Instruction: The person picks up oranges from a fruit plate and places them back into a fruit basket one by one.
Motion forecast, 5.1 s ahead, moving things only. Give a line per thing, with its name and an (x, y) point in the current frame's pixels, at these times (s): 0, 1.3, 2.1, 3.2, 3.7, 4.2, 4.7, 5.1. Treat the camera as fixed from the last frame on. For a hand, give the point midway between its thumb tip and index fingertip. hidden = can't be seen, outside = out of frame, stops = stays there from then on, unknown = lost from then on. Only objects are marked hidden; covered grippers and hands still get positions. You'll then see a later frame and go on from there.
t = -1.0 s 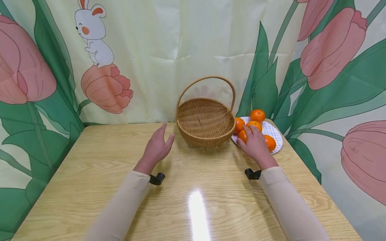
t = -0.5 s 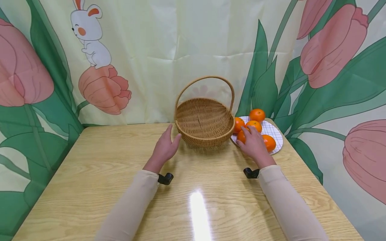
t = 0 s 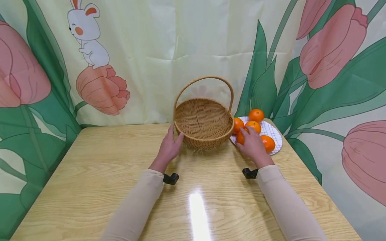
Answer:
wicker basket with handle: (203, 123) (202, 122) (201, 124) (186, 125) (187, 125) stops
round orange: (242, 137) (242, 138) (236, 136) (225, 121) (214, 118) (203, 122) (196, 128) (193, 133)
left hand: (180, 127) (182, 127) (183, 128) (164, 130) (167, 130) (169, 132) (171, 134) (173, 136)
right hand: (241, 136) (242, 139) (236, 135) (224, 121) (215, 119) (204, 124) (198, 132) (195, 138)

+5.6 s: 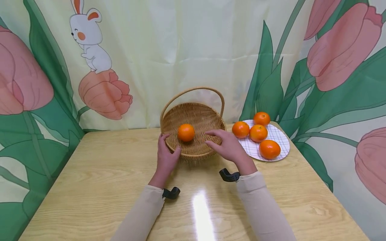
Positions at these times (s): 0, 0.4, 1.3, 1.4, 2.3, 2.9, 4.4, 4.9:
glossy orange: (270, 149) (270, 149) (270, 149) (270, 149) (267, 150) (253, 139) (207, 134) (205, 142)
right hand: (208, 138) (225, 131) (257, 133) (259, 134) (266, 144) (253, 133) (207, 133) (205, 141)

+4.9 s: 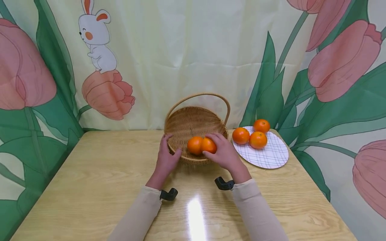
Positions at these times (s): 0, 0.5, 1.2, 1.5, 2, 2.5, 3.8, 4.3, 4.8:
glossy orange: (209, 145) (196, 134) stops
glossy orange: (241, 136) (241, 136) (241, 136) (241, 136) (240, 135) (240, 134) (240, 131) (240, 127) (234, 126)
right hand: (206, 144) (211, 142) (236, 133) (237, 132) (237, 133) (237, 134) (239, 131) (240, 127) (234, 126)

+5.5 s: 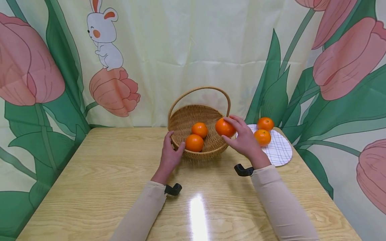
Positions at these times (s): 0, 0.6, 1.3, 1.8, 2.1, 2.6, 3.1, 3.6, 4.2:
glossy orange: (226, 127) (216, 136) (206, 142) stops
right hand: (225, 128) (214, 137) (220, 135) (234, 131) (243, 129) (253, 129) (258, 131) (259, 132) (260, 134)

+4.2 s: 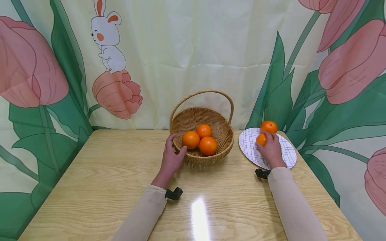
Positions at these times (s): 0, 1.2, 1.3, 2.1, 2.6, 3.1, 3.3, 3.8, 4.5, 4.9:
round orange: (265, 140) (257, 136) (256, 137) (250, 134) (244, 133) (237, 132) (234, 134) (225, 137) (215, 141) (210, 143)
right hand: (263, 138) (257, 134) (257, 133) (250, 132) (244, 131) (237, 132) (233, 133) (224, 137) (213, 142) (209, 143)

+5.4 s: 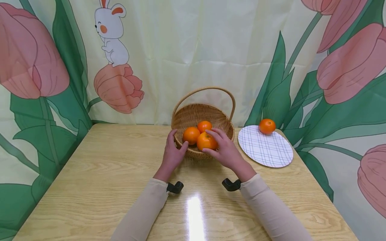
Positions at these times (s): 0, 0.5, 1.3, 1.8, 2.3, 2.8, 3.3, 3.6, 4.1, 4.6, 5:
round orange: (207, 141) (196, 144) stops
right hand: (206, 141) (210, 140) (239, 126) (255, 123) (263, 121) (267, 120) (269, 119) (269, 120) (269, 121) (268, 124) (268, 125)

